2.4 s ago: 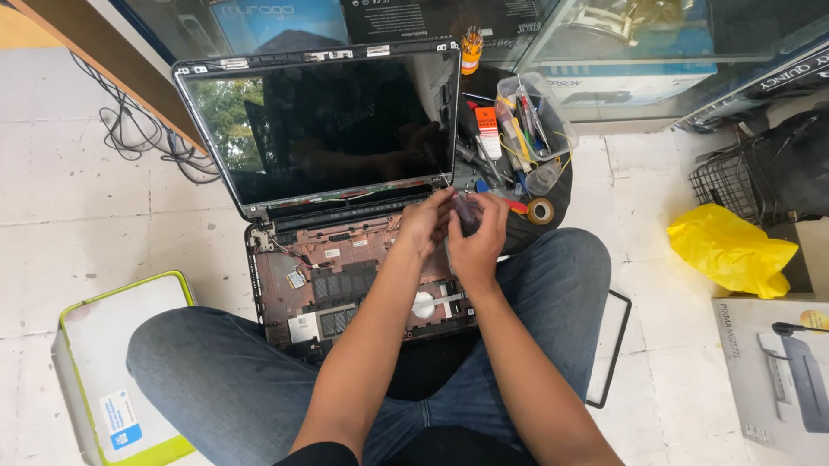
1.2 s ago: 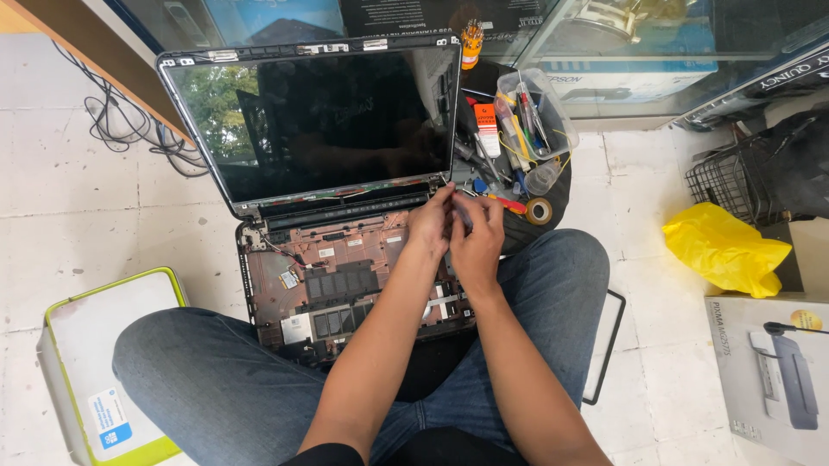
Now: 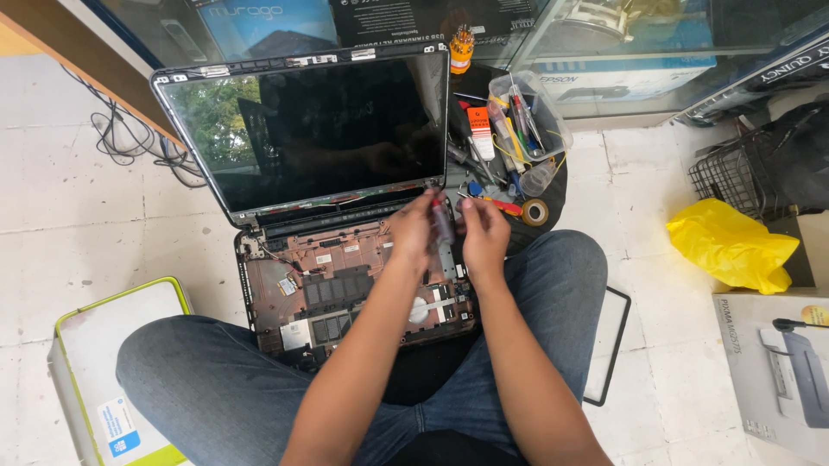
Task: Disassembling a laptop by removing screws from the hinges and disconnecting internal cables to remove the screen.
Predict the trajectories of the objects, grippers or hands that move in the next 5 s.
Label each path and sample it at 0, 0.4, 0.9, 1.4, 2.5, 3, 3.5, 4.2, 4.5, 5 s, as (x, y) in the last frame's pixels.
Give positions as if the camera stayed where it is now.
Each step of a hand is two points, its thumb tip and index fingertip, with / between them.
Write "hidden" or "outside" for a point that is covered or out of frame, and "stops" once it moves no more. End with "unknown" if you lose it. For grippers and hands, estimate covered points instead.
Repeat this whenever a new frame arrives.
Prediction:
small screwdriver with translucent purple handle: (442, 221) (354, 258) (355, 257) (367, 247) (394, 244) (398, 243) stops
left hand: (431, 190)/(439, 192) (348, 225)/(352, 226) (356, 225)/(361, 226) (370, 231)/(374, 231) (395, 234)/(398, 230) stops
right hand: (466, 202)/(463, 202) (434, 187)/(439, 183) (436, 188)/(438, 184) (438, 186)/(440, 183) (435, 181)/(440, 179) (434, 185)/(438, 182) (443, 186)/(443, 183) (439, 186)/(441, 180) stops

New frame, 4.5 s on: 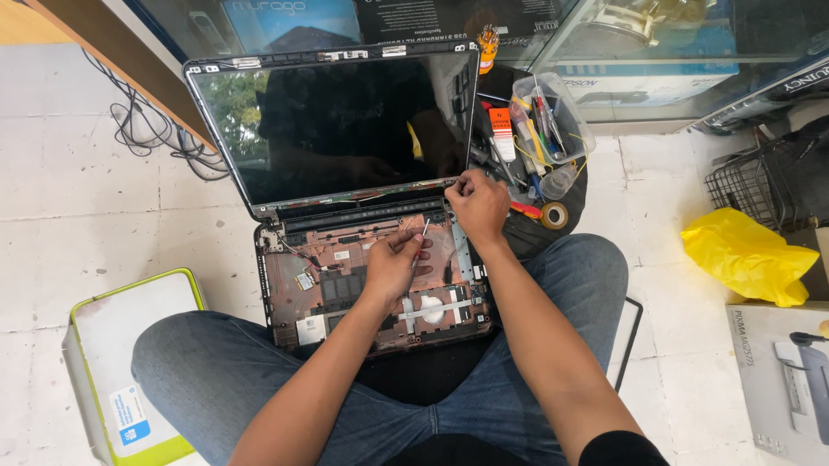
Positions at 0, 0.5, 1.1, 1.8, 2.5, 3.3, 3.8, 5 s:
small screwdriver with translucent purple handle: (418, 249) (421, 247) (420, 247) (422, 249) (481, 225) (482, 230) (483, 222) (482, 213)
left hand: (421, 237)/(422, 233) (422, 237)/(424, 233) (422, 237)/(424, 234) (424, 241)/(427, 233) (477, 205)/(469, 201) (473, 202)/(468, 204) (483, 202)/(473, 215) (474, 202)/(470, 213)
right hand: (460, 187)/(463, 182) (463, 183)/(459, 181) (489, 192)/(490, 189) (495, 198)/(498, 191) (479, 238)/(481, 234) (477, 237)/(485, 224) (474, 222)/(482, 214) (474, 207)/(482, 203)

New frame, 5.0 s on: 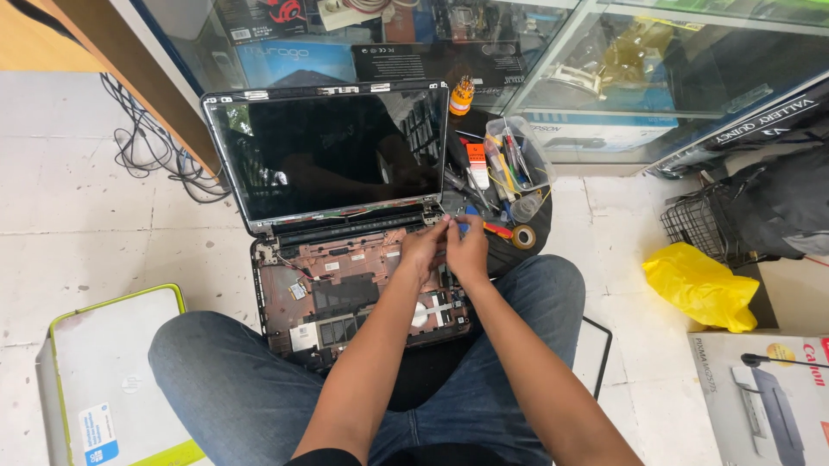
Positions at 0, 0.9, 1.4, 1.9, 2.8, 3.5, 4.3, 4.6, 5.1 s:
right hand: (453, 221)/(460, 219) (458, 220)/(467, 222) (445, 238)/(459, 219) (448, 232)/(466, 219) (450, 236)/(463, 219) (465, 240)/(461, 226) (467, 240)/(467, 230) (464, 237)/(477, 232) (449, 244)/(462, 229)

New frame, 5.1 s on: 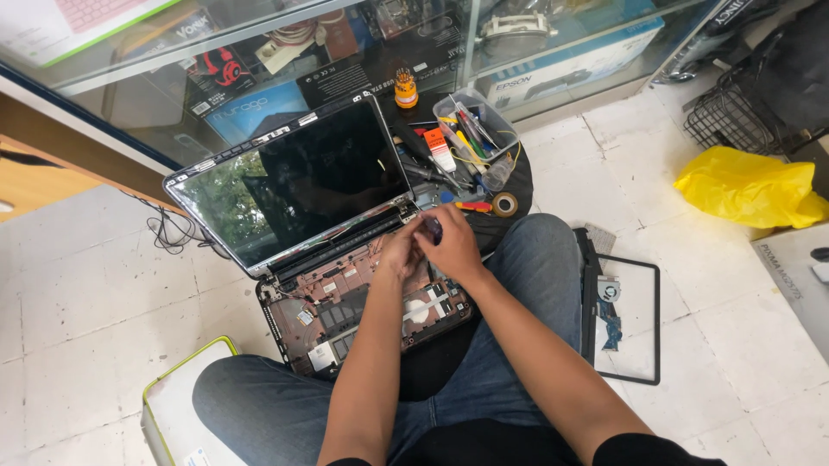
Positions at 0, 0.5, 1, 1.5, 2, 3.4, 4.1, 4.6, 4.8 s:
small screwdriver with translucent purple handle: (430, 228) (431, 236) (439, 238) (447, 239) (422, 267) (268, 307) (260, 299) (271, 310) (272, 311)
left hand: (424, 214)/(425, 223) (425, 216)/(425, 224) (428, 222)/(433, 223) (443, 225)/(442, 225) (422, 255)/(418, 253) (279, 300)/(269, 296) (267, 295)/(264, 294) (269, 315)/(258, 306) (273, 309)/(266, 308)
right hand: (417, 236)/(423, 218) (412, 200)/(418, 199) (407, 197)/(422, 202) (420, 192)/(435, 194) (437, 199)/(446, 192) (269, 281)/(276, 277) (264, 287)/(268, 294) (266, 288)/(269, 296) (268, 288)/(275, 297)

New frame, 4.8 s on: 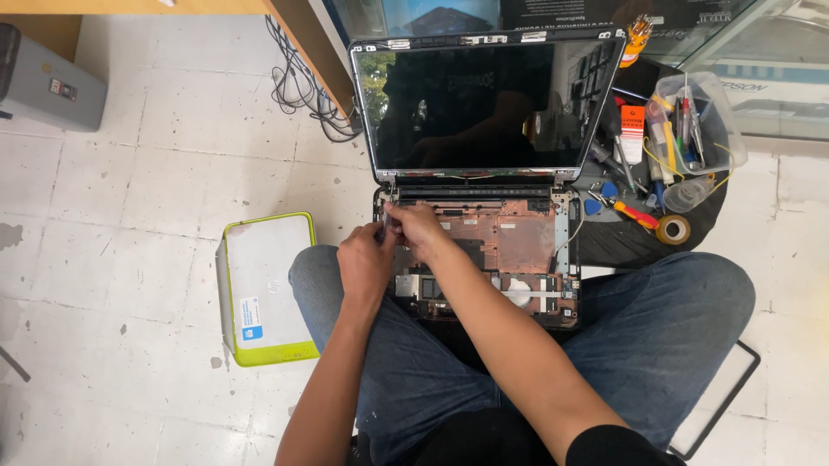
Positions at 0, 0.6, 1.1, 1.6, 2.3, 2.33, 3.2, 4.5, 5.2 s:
right hand: (385, 204)/(387, 215) (383, 197)/(383, 214) (374, 198)/(376, 211) (380, 204)/(372, 206) (377, 206)/(385, 213) (378, 205)/(384, 214) (374, 202)/(379, 214) (394, 201)/(385, 190) (387, 204)/(383, 189)

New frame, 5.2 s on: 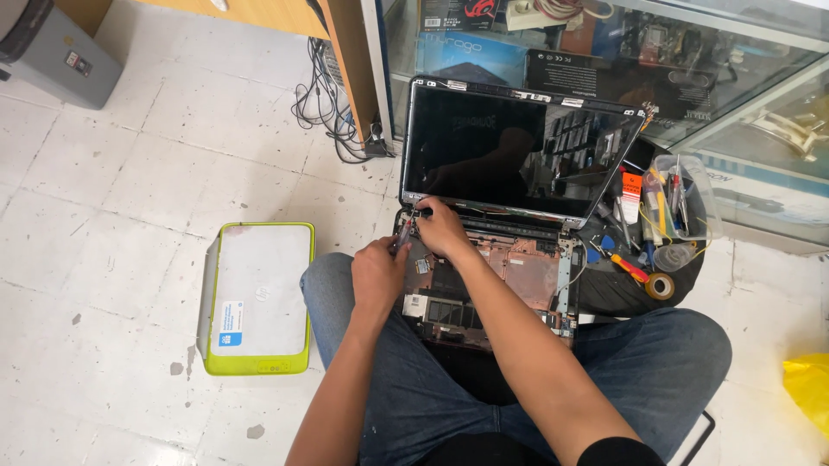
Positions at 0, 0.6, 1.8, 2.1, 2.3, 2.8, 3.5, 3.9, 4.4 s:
small screwdriver with translucent purple handle: (402, 237) (421, 243) (581, 279) (580, 280) (582, 279) (541, 269) (402, 242) stops
left hand: (405, 248)/(396, 242) (423, 259)/(410, 253) (589, 295)/(578, 282) (588, 294)/(577, 282) (588, 296)/(578, 283) (547, 284)/(536, 271) (407, 253)/(396, 249) stops
right hand: (417, 222)/(413, 208) (427, 235)/(424, 214) (586, 263)/(597, 252) (588, 264)/(604, 252) (585, 264)/(602, 255) (544, 245)/(539, 240) (389, 222)/(390, 222) stops

